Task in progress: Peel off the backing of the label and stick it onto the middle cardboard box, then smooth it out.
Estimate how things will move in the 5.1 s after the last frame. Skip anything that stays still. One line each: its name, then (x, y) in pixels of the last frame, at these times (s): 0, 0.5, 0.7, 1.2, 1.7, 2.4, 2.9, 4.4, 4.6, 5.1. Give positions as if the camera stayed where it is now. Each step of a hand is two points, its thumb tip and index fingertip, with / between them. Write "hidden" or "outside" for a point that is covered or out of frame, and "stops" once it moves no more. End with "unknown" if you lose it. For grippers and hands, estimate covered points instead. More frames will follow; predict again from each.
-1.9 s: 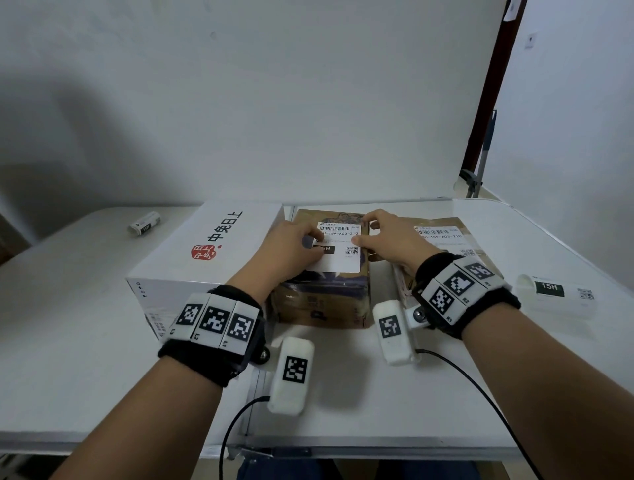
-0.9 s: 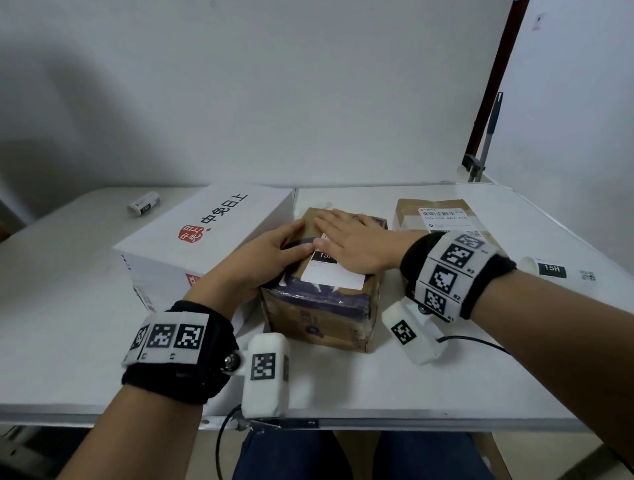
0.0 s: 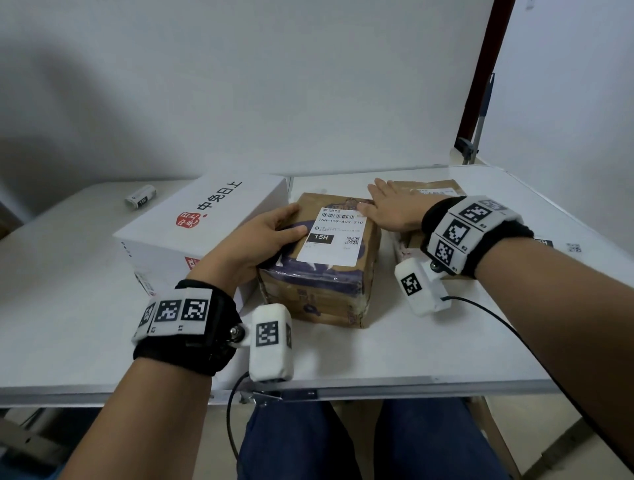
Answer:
brown cardboard box with purple print: (321, 263) (322, 271) (322, 272) (325, 269) (327, 269) (333, 245) (337, 246) (332, 235) (335, 236) (341, 238)
white shipping label: (334, 237) (336, 253) (340, 252) (341, 245) (340, 243) (343, 228) (338, 228) (342, 202) stops
left hand: (307, 230)/(297, 206) (313, 234)/(300, 206) (314, 234)/(303, 208) (313, 234)/(305, 209) (311, 232)/(305, 208) (317, 213)/(311, 195) (318, 215)/(315, 196) (305, 214)/(305, 196) stops
right hand: (359, 205)/(372, 185) (307, 221)/(310, 195) (312, 220)/(318, 196) (334, 207)/(341, 186) (347, 203)/(355, 186) (333, 204)/(335, 186) (336, 220)/(341, 197) (319, 214)/(326, 193) (318, 219)/(326, 197) (321, 229)/(322, 206)

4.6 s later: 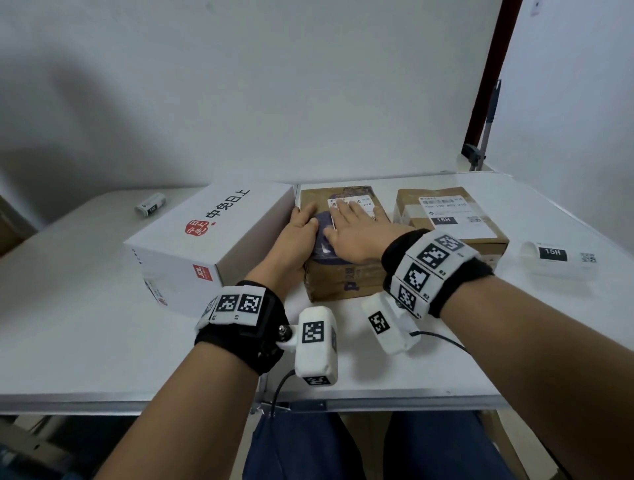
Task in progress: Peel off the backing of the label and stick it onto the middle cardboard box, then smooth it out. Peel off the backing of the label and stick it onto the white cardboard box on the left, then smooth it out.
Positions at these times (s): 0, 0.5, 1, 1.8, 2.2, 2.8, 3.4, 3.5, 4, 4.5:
white shipping label: (559, 259) (559, 259) (559, 259) (559, 259) (578, 219) (427, 152) (335, 202) (331, 203) (316, 210) (321, 209)
left hand: (316, 223)/(316, 205) (314, 223)/(314, 205) (336, 182)/(346, 173) (513, 174)/(538, 174) (497, 177)/(521, 171) (374, 128)/(387, 143) (308, 193)/(310, 192) (307, 195)/(309, 195) (313, 185)/(319, 184) (315, 187)/(326, 188)
right hand: (327, 228)/(334, 206) (329, 238)/(330, 214) (395, 188)/(397, 176) (574, 243)/(605, 227) (596, 218)/(572, 194) (437, 152)/(424, 117) (333, 177)/(332, 157) (331, 181)/(328, 161) (323, 176)/(320, 171) (329, 182)/(320, 180)

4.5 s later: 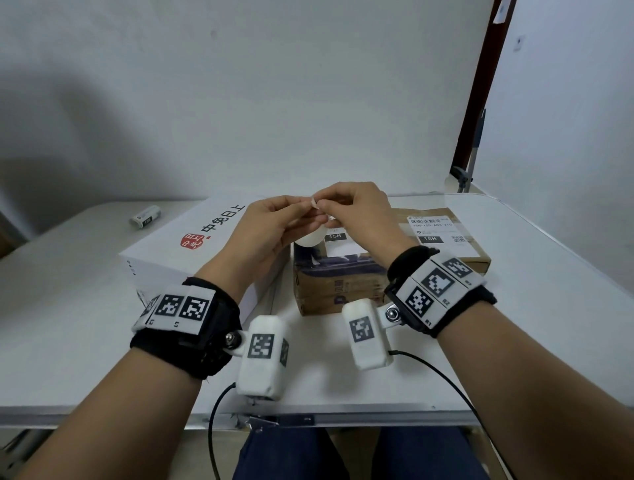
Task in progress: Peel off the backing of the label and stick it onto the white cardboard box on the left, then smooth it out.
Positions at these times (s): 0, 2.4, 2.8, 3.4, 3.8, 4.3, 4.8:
white shipping label: (313, 226) (354, 187) (355, 177) (368, 157) (340, 172) (311, 203) (285, 182)
right hand: (321, 201)/(313, 198) (379, 196)/(376, 189) (380, 191)/(377, 178) (377, 176)/(376, 163) (375, 166)/(380, 164) (338, 192)/(337, 168) (309, 188)/(315, 171)

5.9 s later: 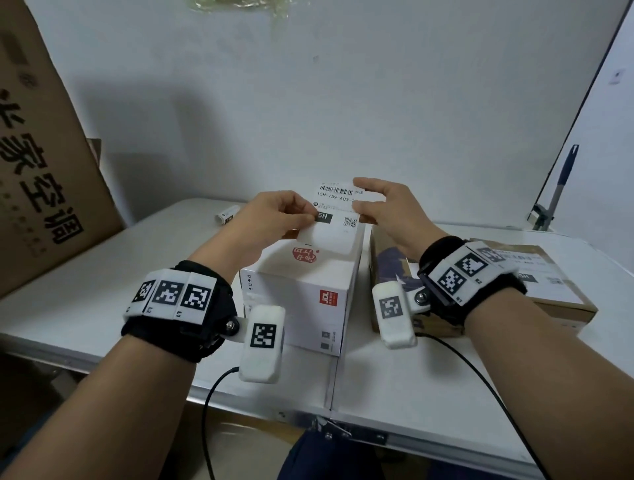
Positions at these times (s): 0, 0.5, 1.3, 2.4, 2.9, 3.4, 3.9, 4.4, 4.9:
white shipping label: (333, 217) (324, 225) (326, 243) (329, 247) (331, 245) (333, 245) (339, 248) (329, 248) (327, 251)
left hand: (310, 222)/(315, 216) (299, 237)/(306, 231) (305, 249)/(313, 246) (307, 252)/(317, 251) (309, 250)/(324, 247) (307, 246)/(341, 249) (329, 250)/(355, 249) (313, 243)/(295, 213) (312, 247)/(285, 226)
right hand: (353, 205)/(353, 182) (341, 220)/(341, 196) (342, 238)/(340, 209) (345, 243)/(346, 217) (348, 240)/(347, 217) (362, 231)/(344, 214) (380, 241)/(364, 223) (317, 214)/(310, 206) (323, 230)/(325, 216)

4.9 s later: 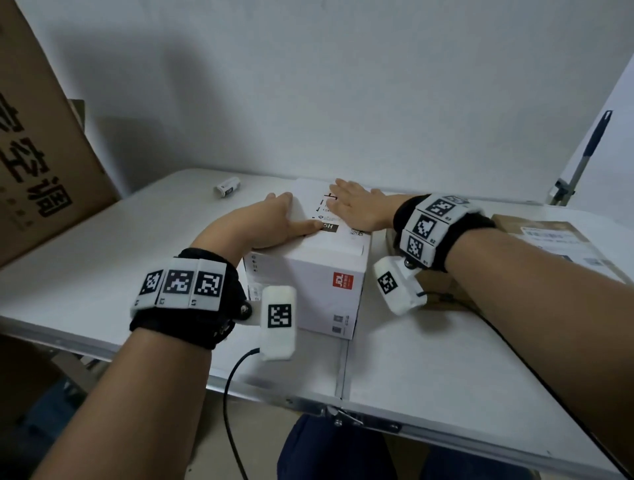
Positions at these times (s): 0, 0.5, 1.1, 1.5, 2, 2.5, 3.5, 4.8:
white shipping label: (337, 228) (338, 226) (336, 229) (329, 242) (332, 240) (335, 236) (343, 218) (347, 216)
white cardboard box with red logo: (311, 259) (313, 258) (312, 259) (308, 270) (308, 270) (313, 268) (323, 252) (328, 249)
left hand: (321, 223)/(289, 199) (322, 221)/(291, 198) (317, 225)/(299, 194) (314, 230)/(303, 195) (316, 230)/(303, 197) (316, 228)/(302, 197) (317, 207)/(315, 195) (308, 206)/(304, 199)
right hand: (333, 204)/(334, 188) (345, 199)/(352, 185) (370, 190)/(373, 174) (309, 215)/(312, 193) (320, 203)/(326, 186) (345, 200)/(352, 183) (354, 198)/(357, 186) unknown

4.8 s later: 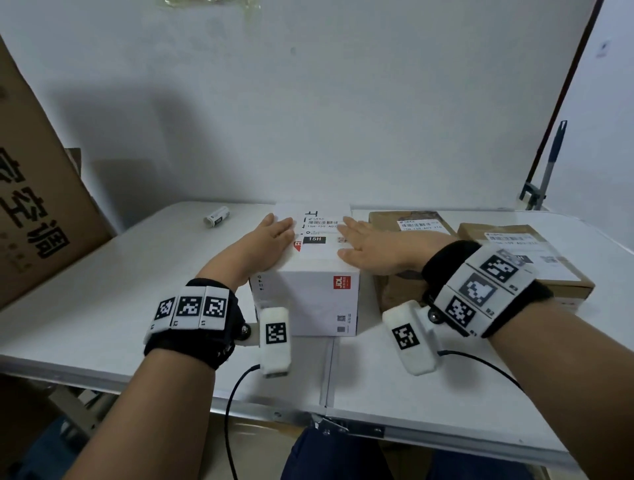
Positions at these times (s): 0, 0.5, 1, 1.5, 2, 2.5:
white shipping label: (324, 236) (321, 236) (318, 237) (326, 236) (343, 225) (343, 225)
white cardboard box with red logo: (308, 267) (311, 267) (310, 268) (312, 269) (325, 262) (333, 256)
left hand: (286, 229)/(284, 223) (284, 229)/(287, 220) (283, 230)/(288, 218) (282, 230)/(289, 216) (302, 223)/(304, 213) (309, 205)/(316, 206)

